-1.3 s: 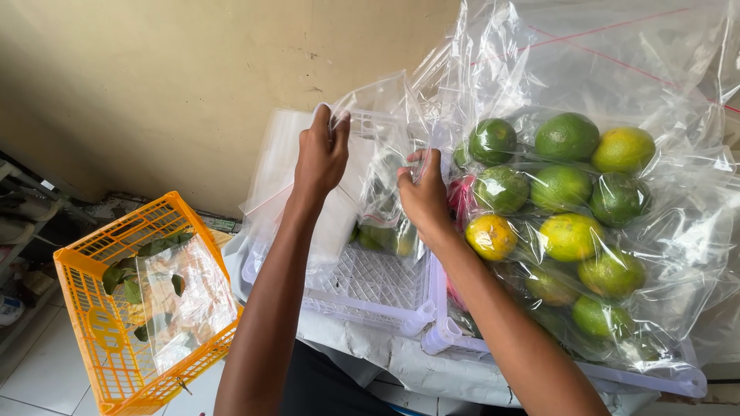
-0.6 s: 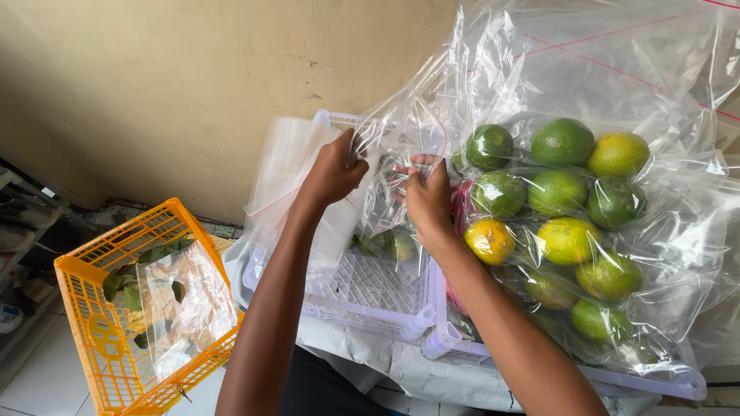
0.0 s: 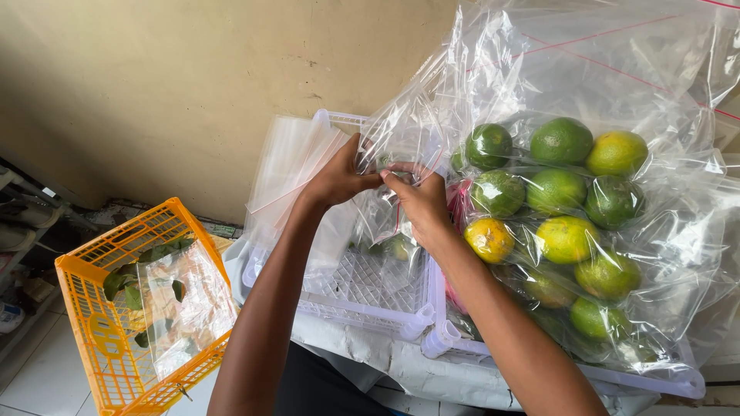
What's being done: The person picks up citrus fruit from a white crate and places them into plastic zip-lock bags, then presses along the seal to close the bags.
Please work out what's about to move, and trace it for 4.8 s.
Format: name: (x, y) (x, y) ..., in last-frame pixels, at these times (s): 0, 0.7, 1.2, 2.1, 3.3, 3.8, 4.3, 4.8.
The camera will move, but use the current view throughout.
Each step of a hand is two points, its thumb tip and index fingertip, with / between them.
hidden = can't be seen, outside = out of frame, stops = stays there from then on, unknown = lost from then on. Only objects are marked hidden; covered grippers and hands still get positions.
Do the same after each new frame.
clear zip-lock bag with red seal line: (401, 159) (394, 150) (390, 138) (403, 146) (401, 143) (404, 143) (395, 148) (396, 147)
left hand: (384, 177)/(378, 153) (372, 160)/(374, 155) (383, 151)/(395, 129) (366, 167)/(370, 140) (368, 163)/(365, 143) (387, 163)/(375, 135) (360, 158)/(360, 133) (374, 160)/(367, 128)
right hand: (381, 173)/(393, 169) (407, 181)/(406, 141) (394, 161)/(397, 135) (399, 181)/(404, 161) (414, 185)/(424, 157) (393, 172)/(406, 160) (412, 175)/(409, 168) (397, 171)/(420, 153)

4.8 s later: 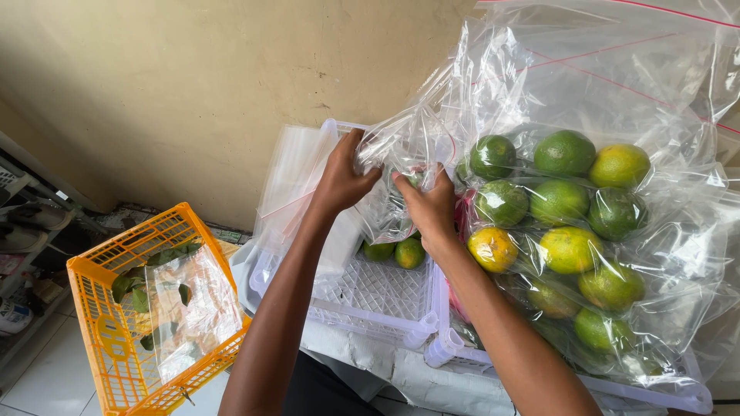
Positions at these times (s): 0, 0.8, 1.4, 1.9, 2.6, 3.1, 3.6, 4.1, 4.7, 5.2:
left hand: (380, 168)/(374, 137) (375, 157)/(368, 150) (383, 180)/(366, 144) (378, 173)/(368, 139) (385, 178)/(380, 152) (377, 179)/(373, 162) (388, 177)/(380, 176) (397, 179)/(389, 164) (379, 184)/(365, 169) (384, 186)/(372, 157)
right hand: (403, 179)/(426, 163) (417, 172)/(422, 164) (395, 180)/(413, 173) (404, 179)/(408, 169) (403, 188)/(414, 181) (409, 183)/(412, 176) (394, 180)/(409, 189) (404, 178)/(411, 175) (405, 174)/(422, 162) (404, 190)/(415, 168)

